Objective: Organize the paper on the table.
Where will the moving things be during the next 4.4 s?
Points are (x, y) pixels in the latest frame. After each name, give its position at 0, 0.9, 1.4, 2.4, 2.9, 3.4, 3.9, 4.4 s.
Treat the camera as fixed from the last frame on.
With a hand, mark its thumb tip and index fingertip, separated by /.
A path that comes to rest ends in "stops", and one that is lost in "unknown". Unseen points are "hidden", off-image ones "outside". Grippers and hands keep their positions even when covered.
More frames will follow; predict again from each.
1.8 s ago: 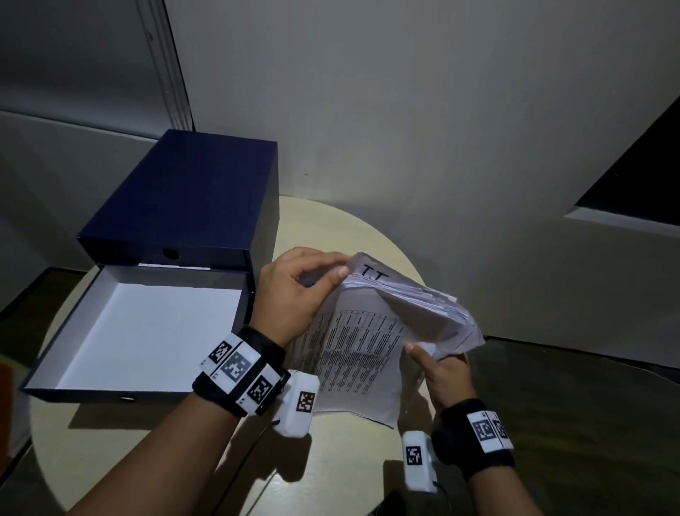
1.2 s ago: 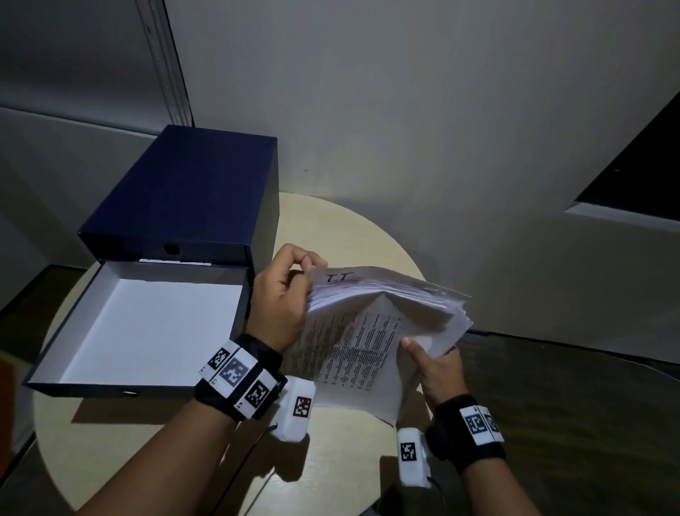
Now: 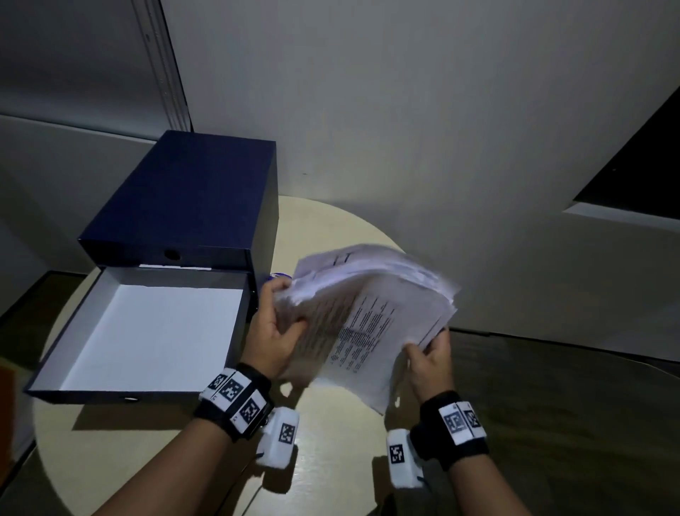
stack of printed papers: (367, 319) (369, 320) (365, 323) (366, 312) (360, 321) (362, 325) (357, 327) (375, 332)
left hand: (310, 317)/(297, 284) (307, 329)/(310, 298) (310, 314)/(304, 291) (325, 263)/(321, 259) (304, 265)/(311, 263) (322, 269)/(314, 256) (306, 309)/(322, 298) (299, 343)/(286, 318)
right hand: (407, 344)/(420, 318) (399, 334)/(406, 324) (414, 339)/(431, 301) (430, 275)/(431, 276) (435, 282)/(427, 282) (417, 299)/(419, 280) (397, 297)/(418, 244) (451, 360)/(456, 347)

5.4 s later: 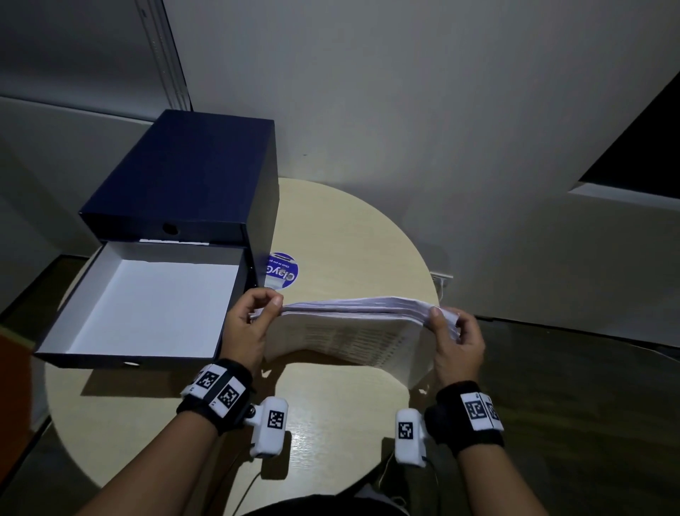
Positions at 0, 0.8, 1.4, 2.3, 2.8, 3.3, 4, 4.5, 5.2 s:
stack of printed papers: (356, 332) (355, 332) (357, 334) (356, 330) (356, 332) (366, 338) (355, 285) (351, 306) (342, 301)
left hand: (278, 299)/(278, 299) (278, 299)/(277, 296) (271, 333)/(276, 322) (287, 334)/(280, 318) (281, 309)/(281, 308) (297, 339)/(299, 324) (306, 275)/(299, 250) (310, 291)/(288, 265) (281, 248)/(286, 236)
right hand: (436, 312)/(443, 310) (434, 309)/(440, 307) (424, 343)/(431, 327) (417, 342)/(434, 324) (434, 316)/(437, 318) (423, 355)/(441, 322) (409, 271)/(467, 241) (387, 304)/(402, 282) (404, 252)/(401, 260)

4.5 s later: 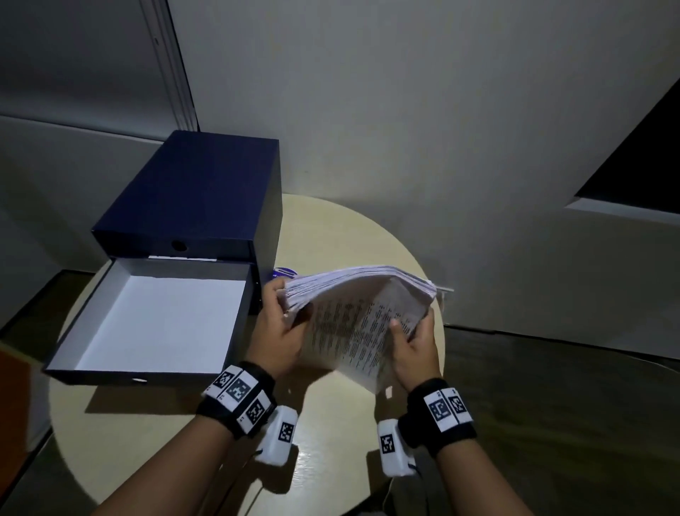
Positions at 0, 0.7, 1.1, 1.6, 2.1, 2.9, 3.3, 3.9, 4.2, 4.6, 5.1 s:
stack of printed papers: (357, 321) (349, 317) (349, 316) (348, 321) (351, 310) (347, 311) (344, 315) (331, 320) (358, 299) (332, 315) (347, 295)
left hand: (317, 307)/(295, 281) (290, 265)/(294, 254) (283, 259)/(289, 243) (287, 307)/(289, 276) (293, 298)/(289, 278) (284, 256)/(293, 245) (293, 301)/(291, 285) (283, 313)/(280, 279) (286, 312)/(293, 289) (280, 314)/(290, 282) (290, 299)/(282, 270)
right hand: (392, 320)/(406, 297) (409, 269)/(406, 276) (412, 273)/(409, 279) (392, 309)/(408, 286) (393, 310)/(412, 284) (405, 266)/(401, 267) (391, 307)/(403, 286) (365, 289)/(411, 239) (280, 312)/(298, 251) (346, 309)/(351, 255) (398, 303)/(407, 280)

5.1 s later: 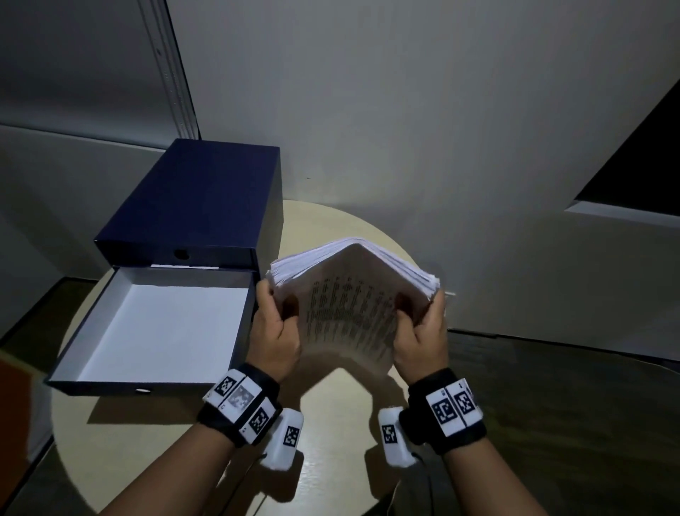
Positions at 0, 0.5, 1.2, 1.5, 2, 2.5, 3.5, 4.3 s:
stack of printed papers: (351, 303) (348, 322) (360, 320) (367, 337) (377, 332) (372, 361) (375, 335) (351, 313)
left hand: (294, 307)/(286, 279) (292, 268)/(293, 265) (339, 307)/(356, 268) (309, 309)/(315, 286) (302, 334)/(295, 308) (303, 345)/(293, 330) (367, 326)/(368, 292) (310, 307)/(290, 280)
right hand: (401, 310)/(410, 287) (411, 276)/(408, 279) (396, 306)/(371, 281) (431, 308)/(478, 264) (433, 354)/(441, 339) (441, 364)/(451, 350) (441, 326)/(417, 303) (390, 329)/(400, 302)

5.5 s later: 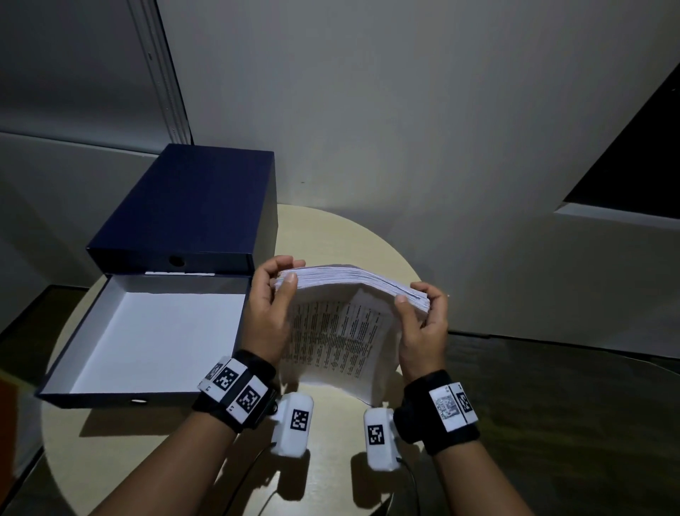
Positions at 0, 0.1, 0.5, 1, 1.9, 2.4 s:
stack of printed papers: (345, 328) (345, 327) (347, 338) (353, 332) (348, 344) (346, 347)
left hand: (291, 277)/(294, 264) (301, 301)/(296, 274) (296, 332)/(295, 306) (300, 324)/(299, 300) (306, 331)/(292, 301) (300, 341)/(295, 317)
right hand: (397, 296)/(409, 286) (389, 319)/(408, 297) (391, 340)/(407, 316) (405, 327)/(425, 304) (398, 332)/(410, 309) (391, 354)/(402, 331)

